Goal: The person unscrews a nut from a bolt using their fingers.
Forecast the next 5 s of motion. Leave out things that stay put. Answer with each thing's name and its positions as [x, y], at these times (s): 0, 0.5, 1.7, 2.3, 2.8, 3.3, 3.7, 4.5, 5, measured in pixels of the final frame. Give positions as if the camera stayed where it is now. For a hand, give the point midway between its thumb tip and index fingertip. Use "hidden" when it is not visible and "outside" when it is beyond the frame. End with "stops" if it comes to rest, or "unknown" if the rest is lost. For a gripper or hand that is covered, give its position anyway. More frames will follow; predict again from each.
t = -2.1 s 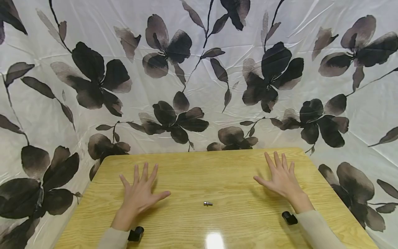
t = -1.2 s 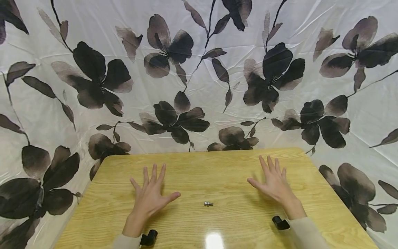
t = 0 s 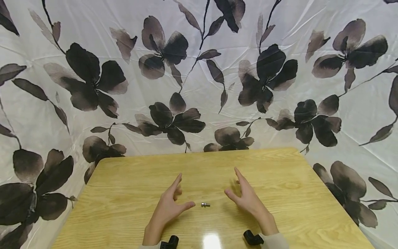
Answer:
small silver bolt: [206, 205] [206, 205] [206, 205] [206, 208] [202, 205] [201, 194] [201, 185] stops
small silver hex nut: [205, 205] [205, 205] [205, 205] [206, 208] [203, 205] [202, 194] [201, 185] stops
left hand: [182, 187] [186, 189] [198, 204] [199, 206] [195, 202] [195, 192] [193, 184] stops
right hand: [224, 178] [215, 180] [204, 204] [202, 208] [199, 204] [199, 194] [198, 184] stops

